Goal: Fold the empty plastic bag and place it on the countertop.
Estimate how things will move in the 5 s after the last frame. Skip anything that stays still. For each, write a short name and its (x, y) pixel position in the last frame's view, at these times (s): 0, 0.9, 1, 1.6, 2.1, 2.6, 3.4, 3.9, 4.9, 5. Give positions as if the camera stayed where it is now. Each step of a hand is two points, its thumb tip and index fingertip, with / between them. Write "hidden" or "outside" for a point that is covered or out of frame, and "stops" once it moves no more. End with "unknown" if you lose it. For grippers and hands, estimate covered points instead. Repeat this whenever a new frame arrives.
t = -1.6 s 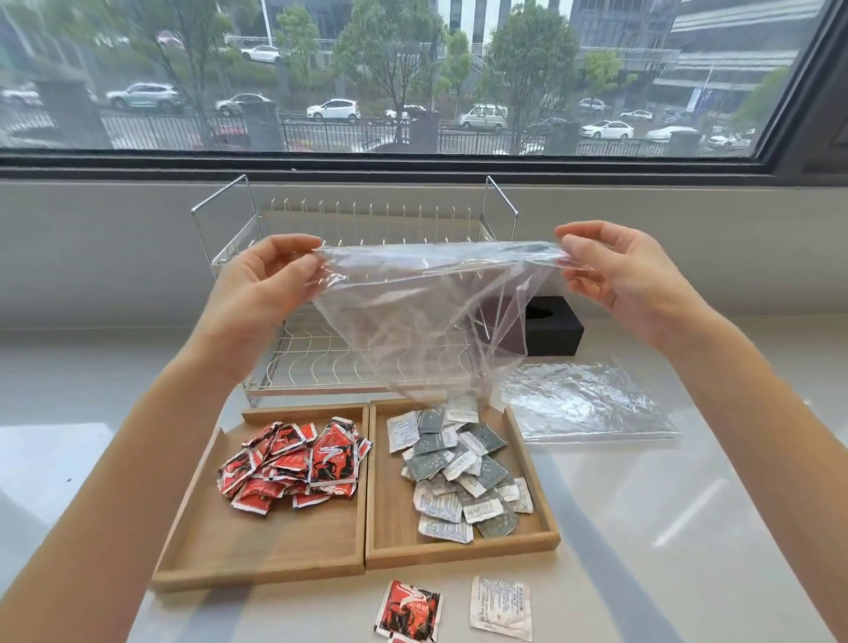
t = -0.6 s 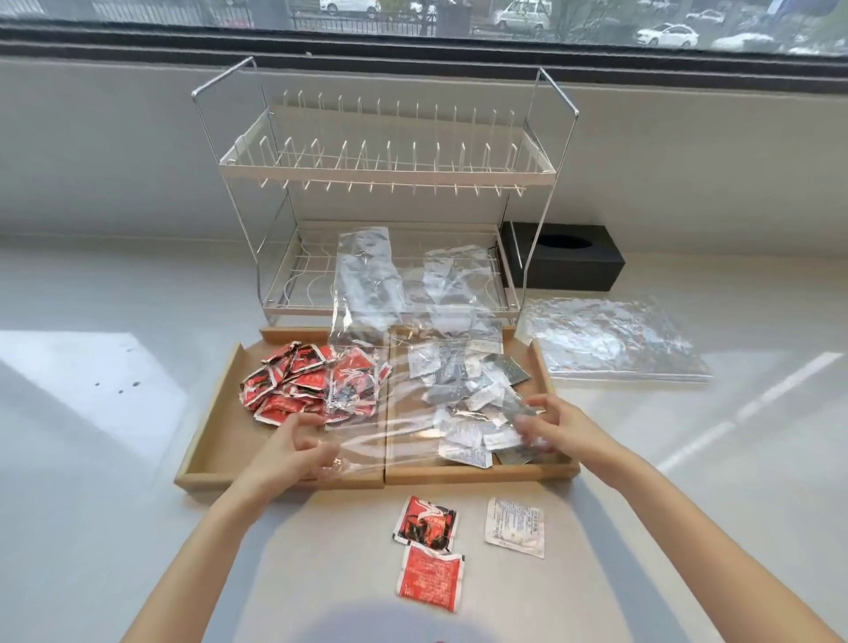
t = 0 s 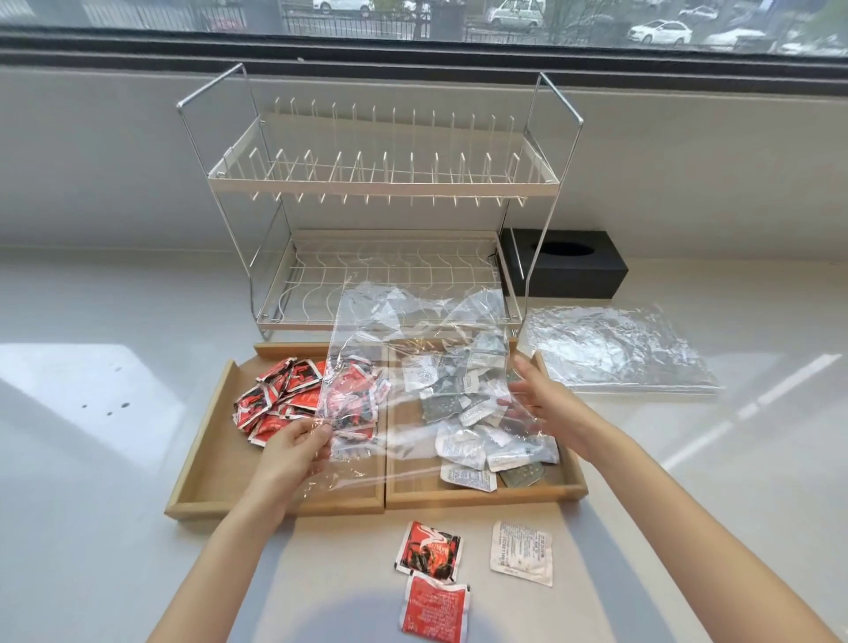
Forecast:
clear plastic zip bag: (417, 387) (414, 412) (418, 421) (410, 429) (404, 429) (407, 385) (415, 396) (414, 399) (567, 406) (596, 398)
left hand: (332, 427)/(334, 430) (314, 409)/(331, 426) (301, 396)/(318, 406) (296, 397)/(314, 398) (312, 408)/(288, 359) (296, 337)/(298, 334) (328, 463)/(323, 436) (316, 416)/(313, 414) (496, 401)/(501, 408) (523, 395)/(528, 402)
right hand: (512, 358)/(499, 387) (504, 371)/(497, 381) (503, 381)/(499, 390) (506, 393)/(499, 398) (515, 382)/(511, 355) (523, 321)/(516, 316) (519, 430)/(511, 436) (505, 401)/(516, 389) (679, 403)/(675, 395) (699, 399)/(689, 388)

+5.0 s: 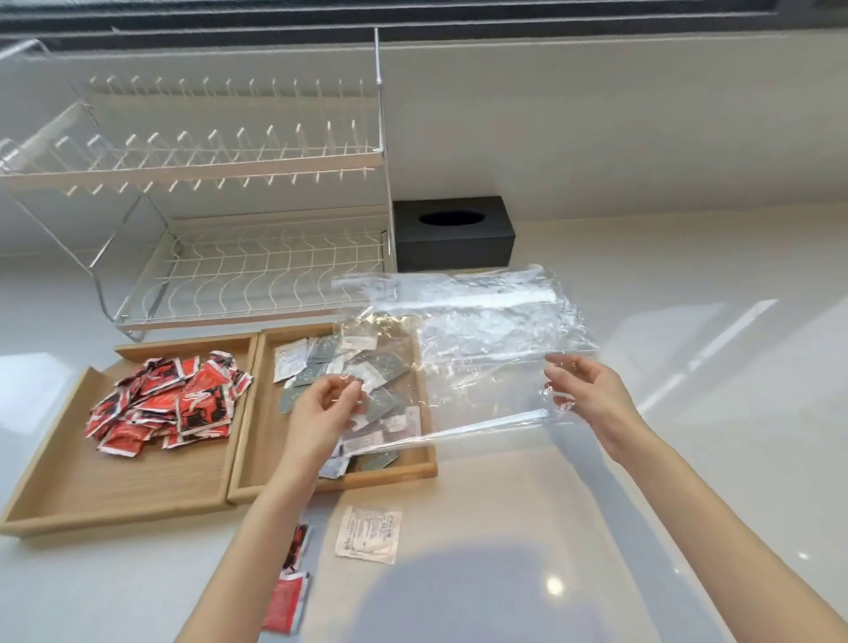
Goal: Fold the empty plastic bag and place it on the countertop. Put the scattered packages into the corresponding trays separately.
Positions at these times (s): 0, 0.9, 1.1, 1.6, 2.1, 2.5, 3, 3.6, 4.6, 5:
clear plastic zip bag: (453, 374) (494, 304) (490, 316) (493, 308) stops
red and black sachet: (297, 545) (297, 545) (297, 545) (297, 545) (297, 545) (297, 545) (297, 545) (285, 538) (193, 453) (204, 456)
red sachet with white print: (284, 603) (284, 603) (284, 603) (284, 603) (284, 603) (284, 603) (277, 601) (259, 597) (122, 482) (159, 470)
left hand: (357, 380)/(362, 387) (470, 317)/(434, 290) (467, 332)/(439, 308) (465, 330)/(443, 317) (419, 403)/(399, 387) (324, 508)/(316, 478) (284, 574)/(252, 516) (270, 574)/(236, 562) (123, 464)/(117, 467) (152, 455)/(157, 434)
right hand: (545, 368)/(540, 357) (564, 306)/(572, 290) (555, 320)/(571, 289) (543, 324)/(548, 287) (485, 387)/(481, 340) (387, 480)/(374, 446) (291, 538)/(296, 499) (274, 549)/(287, 528) (181, 448)/(188, 427) (231, 439)/(228, 423)

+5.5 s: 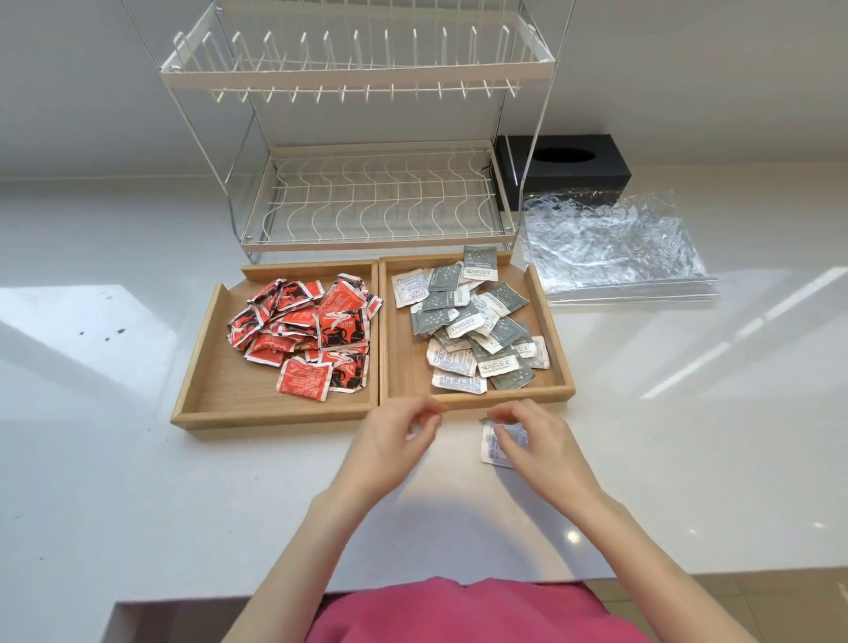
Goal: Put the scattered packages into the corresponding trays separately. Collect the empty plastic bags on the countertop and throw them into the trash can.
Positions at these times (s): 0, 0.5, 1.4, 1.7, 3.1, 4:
white sachet: (502, 444) (513, 447) (447, 356) (458, 366) (432, 361) (432, 361)
left hand: (440, 416)/(450, 409) (506, 446)/(509, 415) (438, 357)/(433, 337) (453, 371)/(452, 337) (575, 322)/(555, 274) (590, 299)/(589, 279)
right hand: (498, 429)/(490, 409) (515, 443)/(516, 432) (464, 355)/(461, 334) (476, 359)/(473, 318) (616, 329)/(610, 278) (675, 287)/(648, 267)

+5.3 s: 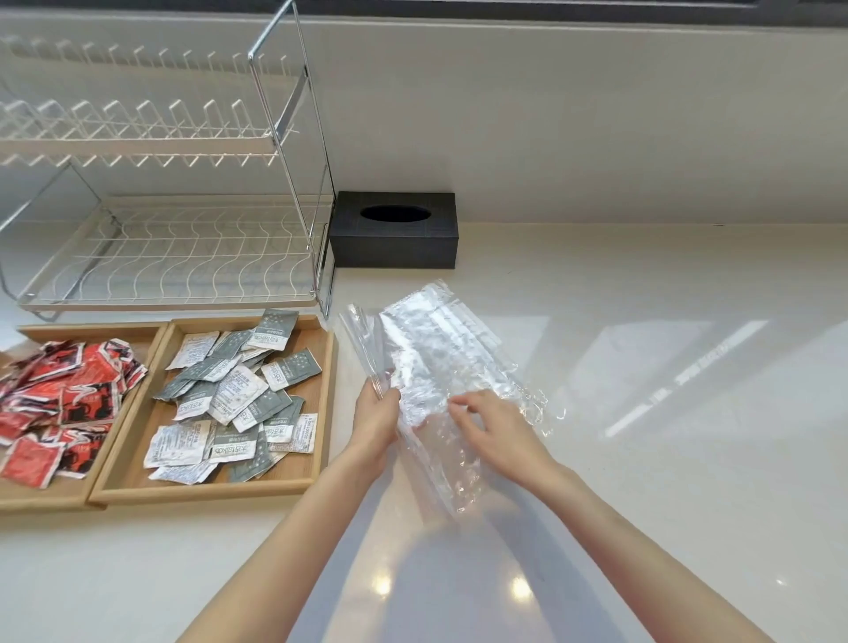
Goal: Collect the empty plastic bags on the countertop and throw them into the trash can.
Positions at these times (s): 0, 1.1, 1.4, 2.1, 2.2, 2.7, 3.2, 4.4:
clear plastic zip bag: (444, 391) (436, 423) (377, 476) outside outside outside outside outside
stack of clear plastic bags: (437, 391) (433, 425) (373, 479) outside outside outside outside outside
left hand: (394, 393)/(399, 368) (370, 436)/(360, 403) (297, 494)/(294, 454) outside outside outside outside outside
right hand: (451, 407)/(445, 401) (487, 410)/(487, 401) (439, 458)/(440, 448) outside outside outside outside outside

